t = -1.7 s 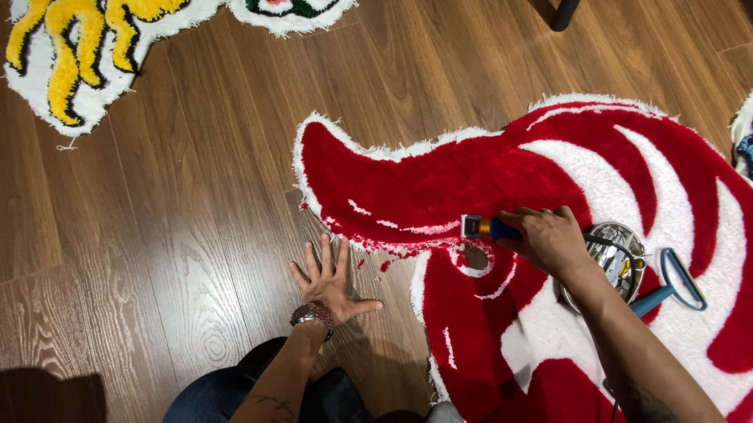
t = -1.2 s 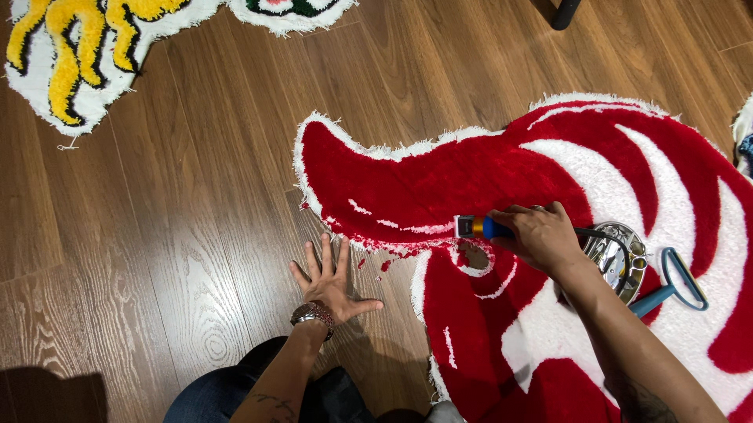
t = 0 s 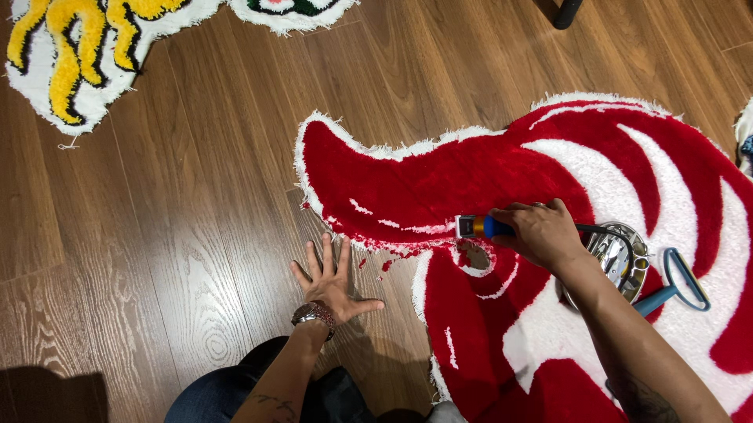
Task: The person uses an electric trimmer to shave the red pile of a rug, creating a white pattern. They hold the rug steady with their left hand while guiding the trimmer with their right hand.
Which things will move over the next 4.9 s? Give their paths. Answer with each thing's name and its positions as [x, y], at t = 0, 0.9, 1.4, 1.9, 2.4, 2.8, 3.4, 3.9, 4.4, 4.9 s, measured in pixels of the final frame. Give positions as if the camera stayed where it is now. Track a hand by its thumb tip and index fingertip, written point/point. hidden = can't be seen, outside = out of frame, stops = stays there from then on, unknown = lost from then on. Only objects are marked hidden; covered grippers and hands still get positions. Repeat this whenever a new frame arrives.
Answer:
blue and gold electric trimmer: [492, 227] [477, 228] [492, 227] [481, 231] [476, 231] [470, 231] [462, 230] [453, 230] [444, 229] [460, 233]
right hand: [495, 240]/[491, 216] [478, 244]/[481, 228] [495, 240]/[490, 218] [484, 243]/[482, 227] [473, 244]/[482, 231] [470, 244]/[469, 227] [461, 245]/[457, 220] [453, 243]/[449, 218] [444, 241]/[441, 219] [456, 249]/[457, 224]

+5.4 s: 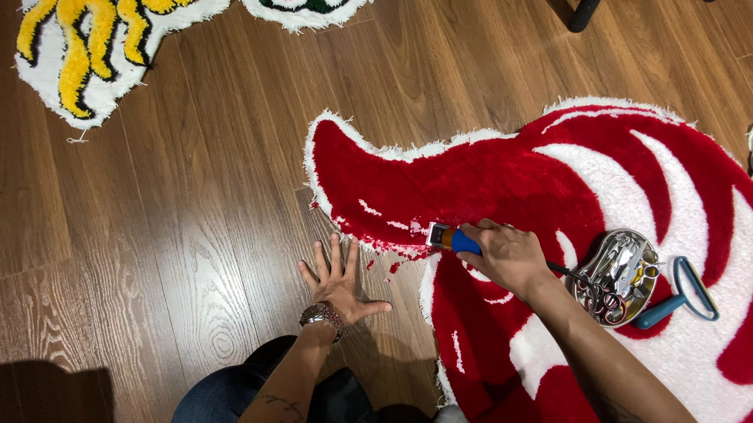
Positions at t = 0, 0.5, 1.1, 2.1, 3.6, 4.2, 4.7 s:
blue and gold electric trimmer: [464, 242] [454, 240] [443, 237] [458, 222] [488, 251] [479, 250] [473, 248]
right hand: [463, 258]/[462, 233] [453, 257]/[454, 231] [440, 253]/[441, 228] [454, 236]/[463, 212] [490, 267]/[492, 237] [478, 265]/[481, 236] [473, 265]/[474, 235]

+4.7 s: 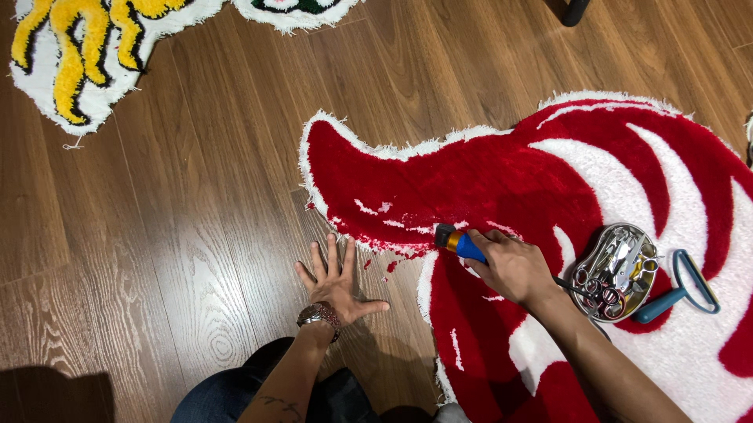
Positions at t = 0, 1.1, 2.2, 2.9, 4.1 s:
blue and gold electric trimmer: [469, 246] [511, 242] [497, 245] [489, 244] [468, 243]
right hand: [470, 262]/[470, 233] [506, 260]/[511, 233] [491, 259]/[496, 232] [481, 258]/[487, 231] [461, 260]/[465, 233]

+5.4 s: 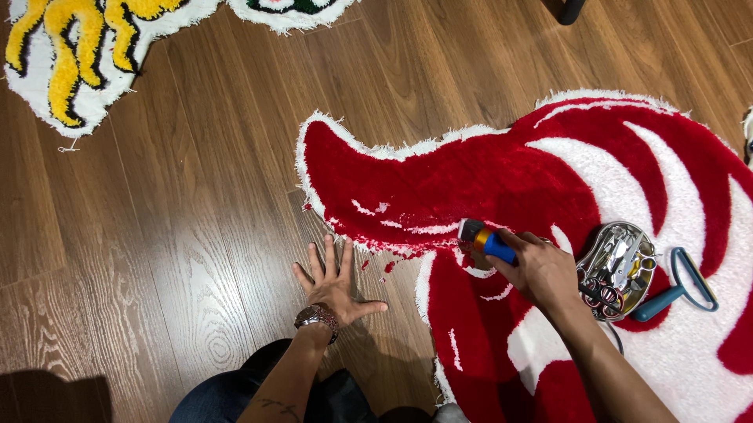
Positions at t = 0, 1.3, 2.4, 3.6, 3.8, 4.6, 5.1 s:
blue and gold electric trimmer: [497, 247] [499, 250] [488, 250] [465, 252] [461, 253] [478, 248] [474, 246]
right hand: [493, 261]/[500, 234] [494, 266]/[502, 237] [482, 265]/[489, 239] [459, 268]/[463, 240] [456, 268]/[459, 240] [471, 264]/[477, 241] [467, 261]/[471, 237]

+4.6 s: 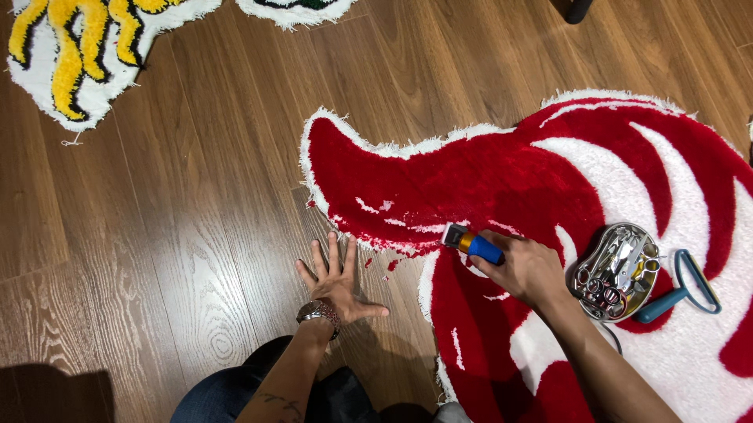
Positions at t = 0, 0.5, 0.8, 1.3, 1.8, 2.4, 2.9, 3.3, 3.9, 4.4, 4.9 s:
blue and gold electric trimmer: [482, 247] [479, 245] [475, 245] [469, 244] [463, 244] [452, 243] [444, 241] [431, 244] [465, 243] [459, 242] [451, 241]
right hand: [475, 263]/[481, 240] [471, 260]/[475, 236] [466, 259]/[472, 236] [462, 260]/[465, 236] [459, 260]/[459, 235] [447, 258]/[448, 234] [442, 258]/[443, 233] [432, 263]/[429, 236] [458, 260]/[462, 236] [454, 259]/[456, 235] [449, 259]/[451, 235]

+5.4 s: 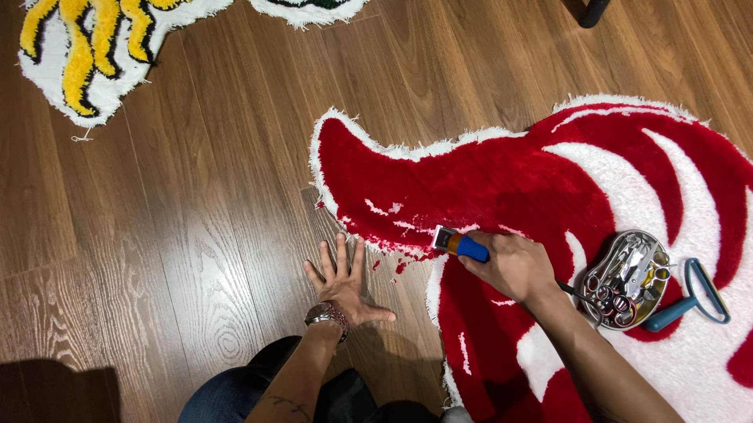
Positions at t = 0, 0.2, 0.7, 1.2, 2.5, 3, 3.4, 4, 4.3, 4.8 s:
blue and gold electric trimmer: [471, 247] [467, 246] [460, 246] [454, 244] [428, 238] [460, 232] [478, 267] [475, 266] [474, 267] [469, 266]
right hand: [463, 263]/[467, 240] [461, 264]/[464, 242] [455, 262]/[460, 240] [449, 262]/[454, 240] [420, 254]/[428, 231] [453, 249]/[471, 232] [471, 282]/[485, 256] [469, 283]/[481, 249] [468, 284]/[480, 249] [466, 283]/[474, 248]

